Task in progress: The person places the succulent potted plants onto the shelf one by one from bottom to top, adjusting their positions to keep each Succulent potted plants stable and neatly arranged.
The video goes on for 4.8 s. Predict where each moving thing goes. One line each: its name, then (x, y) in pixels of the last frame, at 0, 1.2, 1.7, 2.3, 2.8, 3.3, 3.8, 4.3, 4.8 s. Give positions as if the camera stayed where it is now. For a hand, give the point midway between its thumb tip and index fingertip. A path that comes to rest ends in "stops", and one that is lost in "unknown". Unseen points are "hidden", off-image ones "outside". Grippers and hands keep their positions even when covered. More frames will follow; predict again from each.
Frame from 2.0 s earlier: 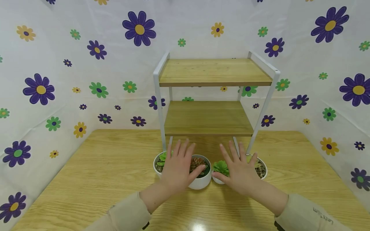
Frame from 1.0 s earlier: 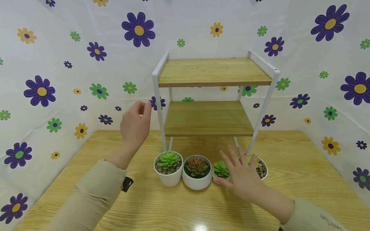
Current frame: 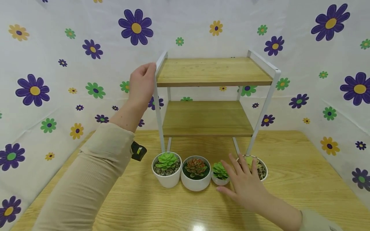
yellow-green succulent in tapered white pot: (257, 170) (249, 174) (249, 174) (249, 175) (250, 172) (248, 164) (238, 142) (210, 123) (192, 113)
right hand: (211, 169) (244, 166) (242, 168) (242, 168) (243, 166) (241, 158) (234, 137) (208, 118) (191, 108)

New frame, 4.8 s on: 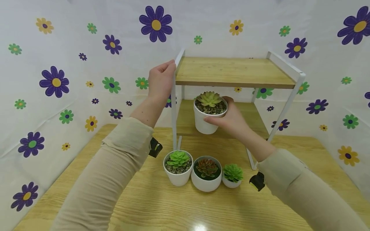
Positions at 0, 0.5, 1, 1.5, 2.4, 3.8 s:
yellow-green succulent in tapered white pot: (209, 113) (202, 113) stops
right hand: (206, 108) (199, 107) (198, 107) (207, 119) (230, 155) (224, 172)

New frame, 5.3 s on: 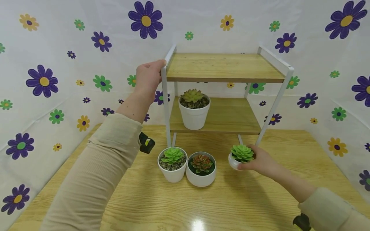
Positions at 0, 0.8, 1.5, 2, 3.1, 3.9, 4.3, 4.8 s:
green succulent in small round white pot: (241, 157) (247, 137) (241, 117) (235, 113) (231, 114) stops
right hand: (231, 155) (236, 136) (230, 117) (225, 114) (224, 114) (224, 136) (211, 159) (199, 163)

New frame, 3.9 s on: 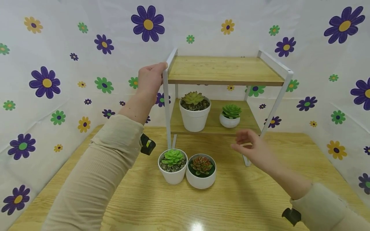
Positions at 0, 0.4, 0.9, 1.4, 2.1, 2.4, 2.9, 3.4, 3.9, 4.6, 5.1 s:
reddish succulent in wide white bowl pot: (201, 171) (201, 171) (201, 171) (201, 171) (213, 164) (218, 159) (221, 151) (227, 108) (212, 65) (204, 56) (199, 57)
right hand: (224, 138) (212, 161) (199, 165) (197, 164) (208, 157) (213, 151) (216, 143) (222, 99) (207, 59) (199, 52) (196, 55)

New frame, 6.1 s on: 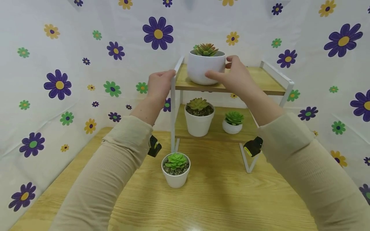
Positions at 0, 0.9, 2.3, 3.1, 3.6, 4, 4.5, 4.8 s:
bright green succulent in tapered white pot: (176, 170) (176, 170) (176, 170) (198, 172) (215, 165) (232, 155) (255, 133) (266, 116)
right hand: (211, 68) (191, 160) (174, 163) (194, 165) (210, 157) (227, 147) (249, 125) (260, 106)

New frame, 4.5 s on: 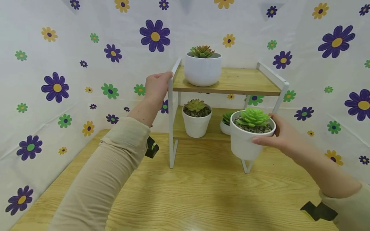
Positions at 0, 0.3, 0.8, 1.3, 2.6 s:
bright green succulent in tapered white pot: (251, 133) (262, 116) (270, 83) (267, 64) (256, 65)
right hand: (245, 126) (256, 107) (265, 75) (260, 59) (249, 59)

